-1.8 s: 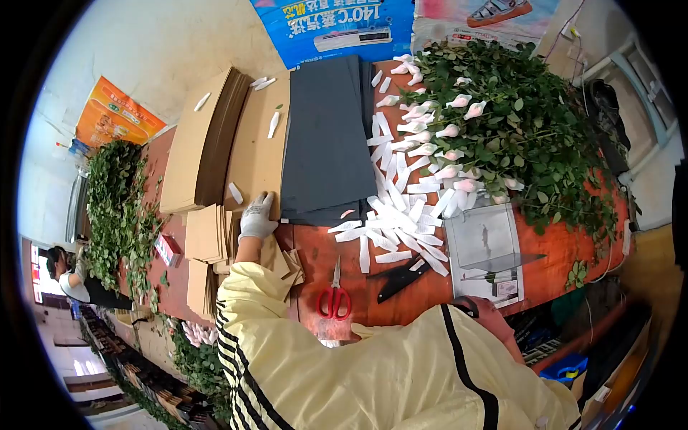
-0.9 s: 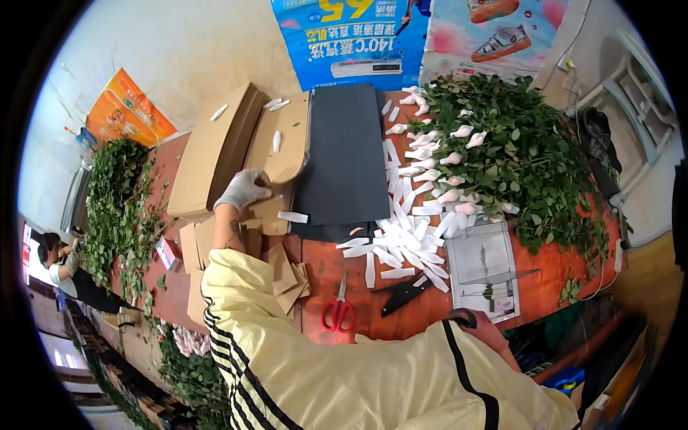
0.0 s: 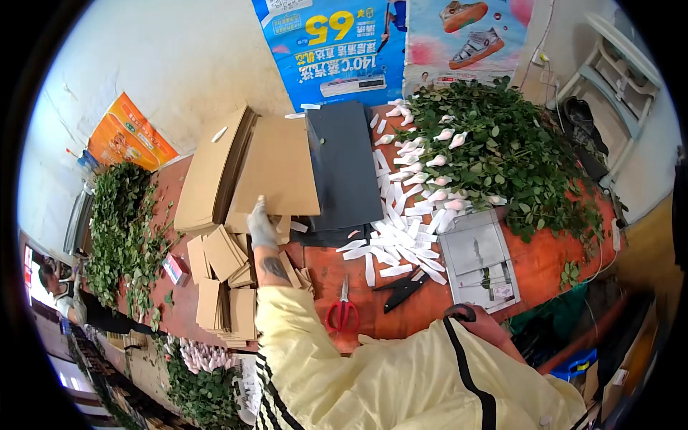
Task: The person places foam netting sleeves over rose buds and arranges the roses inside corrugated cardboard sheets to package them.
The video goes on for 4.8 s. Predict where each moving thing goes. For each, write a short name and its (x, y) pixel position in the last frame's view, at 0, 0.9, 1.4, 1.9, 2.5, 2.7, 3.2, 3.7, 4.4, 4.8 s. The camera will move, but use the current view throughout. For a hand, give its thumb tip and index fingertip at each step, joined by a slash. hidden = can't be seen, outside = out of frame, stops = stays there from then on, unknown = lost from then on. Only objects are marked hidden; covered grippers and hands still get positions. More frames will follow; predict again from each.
large corrugated cardboard sheet: (279, 167) (439, 37) (552, 168) (522, 179) (491, 206) (493, 250) (493, 260) (484, 261) (484, 239) (491, 254)
left hand: (261, 198)/(261, 190) (154, 175)/(136, 134) (400, 326)/(383, 316) (539, 256)/(538, 237) (494, 260)/(492, 263) (509, 257)/(502, 257) (480, 262)/(479, 266) (467, 272)/(475, 270) (477, 264)/(480, 267) (478, 264)/(478, 266)
right hand: (455, 322)/(451, 313) (592, 141)/(602, 113) (623, 105)/(616, 89) (528, 76)/(517, 67) (527, 232)/(506, 227) (484, 258)/(470, 251) (474, 263)/(460, 258) (500, 247)/(489, 234) (527, 227)/(509, 221) (473, 266)/(458, 257)

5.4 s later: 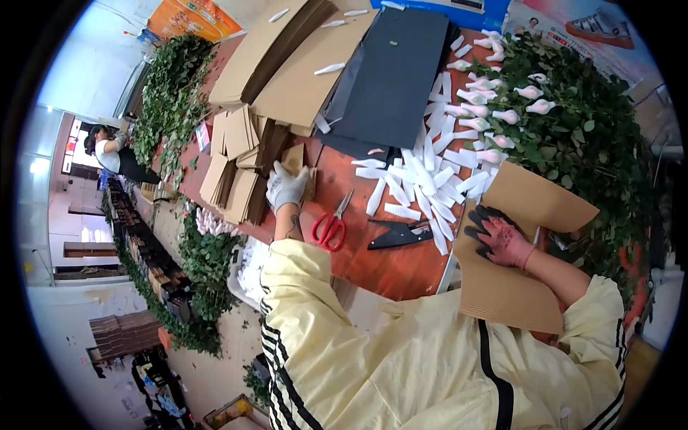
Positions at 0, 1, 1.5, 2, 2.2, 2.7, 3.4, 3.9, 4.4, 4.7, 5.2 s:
large corrugated cardboard sheet: (505, 253) (523, 258) (503, 253) (502, 257) (503, 258) (499, 256) (512, 252) stops
small cardboard insert: (292, 163) (521, 273) (494, 241) (483, 241) (488, 242) (489, 232) (489, 239) stops
bunch of pink roses: hidden hidden hidden hidden hidden hidden (587, 128) (598, 85) (552, 100) (557, 99) (561, 99)
left hand: (303, 170)/(276, 166) (456, 284)/(471, 251) (462, 267)/(468, 258) (454, 269)/(462, 259) (467, 255)/(472, 242) (470, 258)/(481, 234) (478, 242)/(476, 238) (502, 121)/(502, 102) (491, 108)/(490, 94) (486, 110)/(481, 99) (488, 31)/(509, 56)
right hand: (485, 254)/(478, 234) (540, 267)/(539, 275) (508, 235)/(503, 237) (498, 236)/(502, 233) (498, 233)/(505, 234) (522, 285)/(519, 266) (578, 144)/(569, 113) (594, 73)/(593, 62) (553, 102)/(545, 72) (551, 99)/(545, 69) (559, 91)/(551, 70)

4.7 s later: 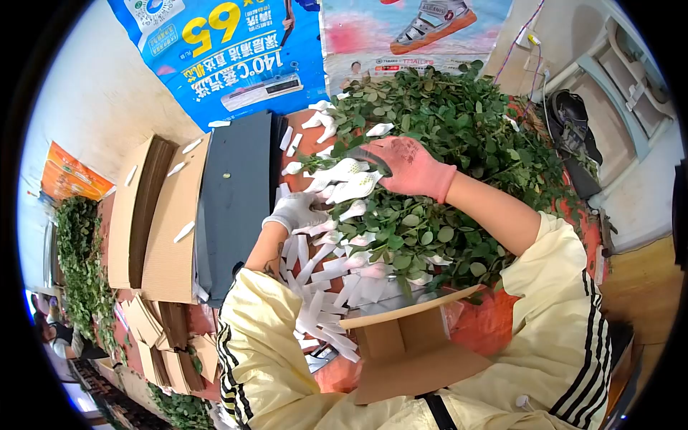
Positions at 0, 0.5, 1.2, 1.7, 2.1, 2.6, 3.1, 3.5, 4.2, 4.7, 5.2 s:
bunch of pink roses: (387, 174) (388, 176) (421, 161) (471, 112) (446, 128) (383, 151) (472, 69) (407, 122) (408, 162) (446, 132) (651, 114)
left hand: (326, 216)/(320, 202) (273, 159)/(311, 165) (356, 208)/(354, 201) (328, 180)/(323, 176) (300, 179)/(295, 172) (278, 135)/(306, 148) (325, 179)/(320, 167) (311, 157)/(304, 150) (364, 165)/(373, 160) (374, 183)/(372, 157) (368, 190)/(376, 174)
right hand: (381, 179)/(361, 148) (384, 166)/(367, 144) (430, 162)/(411, 131) (456, 131)/(468, 88) (436, 148)/(430, 109) (394, 154)/(372, 123) (479, 86)/(475, 41) (418, 134)/(405, 101) (432, 170)/(410, 135) (451, 134)/(453, 109) unknown

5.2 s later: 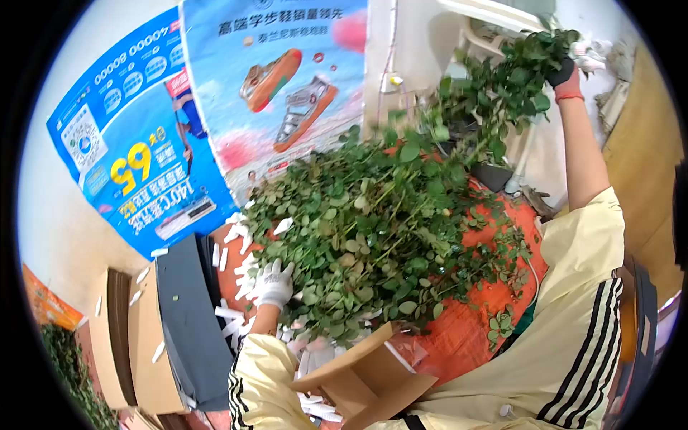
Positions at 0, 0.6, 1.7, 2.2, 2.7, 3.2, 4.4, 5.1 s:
bunch of pink roses: (511, 81) (423, 318) (376, 373) (380, 368) (383, 368) (369, 380) (363, 377) (362, 378)
white foam net sleeve: hidden hidden (375, 397) (383, 387) (386, 388) (357, 403) stops
left hand: (289, 280)/(291, 265) (209, 332)/(208, 314) (345, 400)/(337, 388) (344, 391)/(335, 384) (353, 389)/(351, 379) (333, 400)/(332, 388) (346, 405)/(340, 395) (345, 414)/(341, 408)
right hand: (548, 49)/(543, 33) (455, 331)/(422, 315) (405, 374)/(387, 365) (421, 369)/(400, 359) (418, 366)/(409, 360) (393, 380)/(374, 377) (380, 397)/(371, 391) (375, 393)/(371, 390)

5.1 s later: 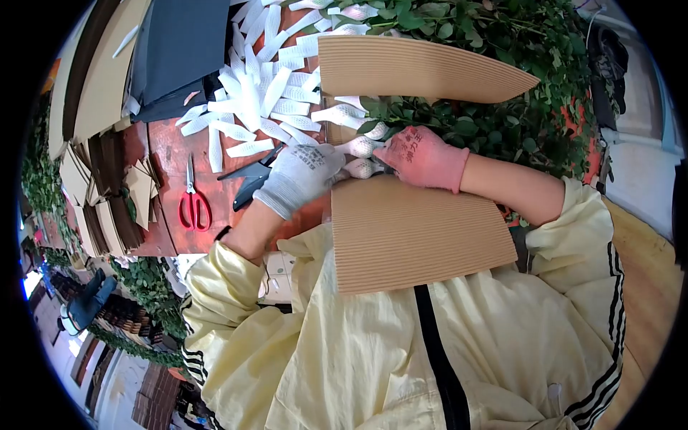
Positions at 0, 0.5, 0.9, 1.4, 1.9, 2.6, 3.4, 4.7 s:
bunch of pink roses: (396, 133) (399, 133) (398, 131) (399, 133) (398, 133) (393, 147) stops
white foam net sleeve: (357, 147) (357, 147) (356, 146) (354, 149) (189, 179) stops
left hand: (338, 172)/(335, 161) (269, 165)/(270, 143) (353, 181)/(357, 169) (323, 158)/(322, 153) (339, 165)/(346, 145) (353, 174)/(361, 164) (330, 138)/(333, 121) (340, 168)/(348, 147)
right hand: (398, 165)/(394, 158) (394, 163)/(391, 159) (402, 161)/(399, 145) (397, 149)/(394, 142) (396, 153)/(382, 144) (396, 144)/(382, 120) stops

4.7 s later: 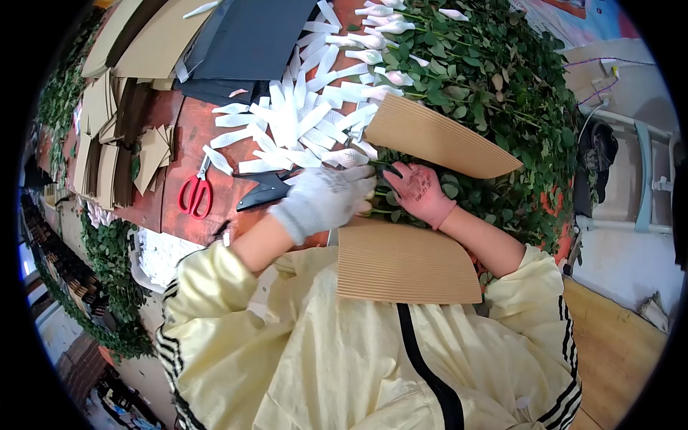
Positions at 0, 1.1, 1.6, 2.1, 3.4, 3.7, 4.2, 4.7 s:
white foam net sleeve: (347, 158) (352, 156) (355, 155) (357, 156) (375, 161) (373, 161) (364, 156) hidden
left hand: (354, 198)/(365, 184) (367, 213)/(373, 185) (365, 213)/(372, 188) (367, 214)/(375, 198) (366, 214)/(377, 198) (361, 209)/(371, 184) (366, 212)/(371, 193) (355, 157)/(349, 152)
right hand: (397, 192)/(387, 173) (391, 180)/(395, 168) (399, 176)/(406, 171) (400, 179)/(403, 172) (415, 187)/(419, 176) (414, 181)/(415, 177) (403, 180)/(396, 169) (399, 179)/(389, 167)

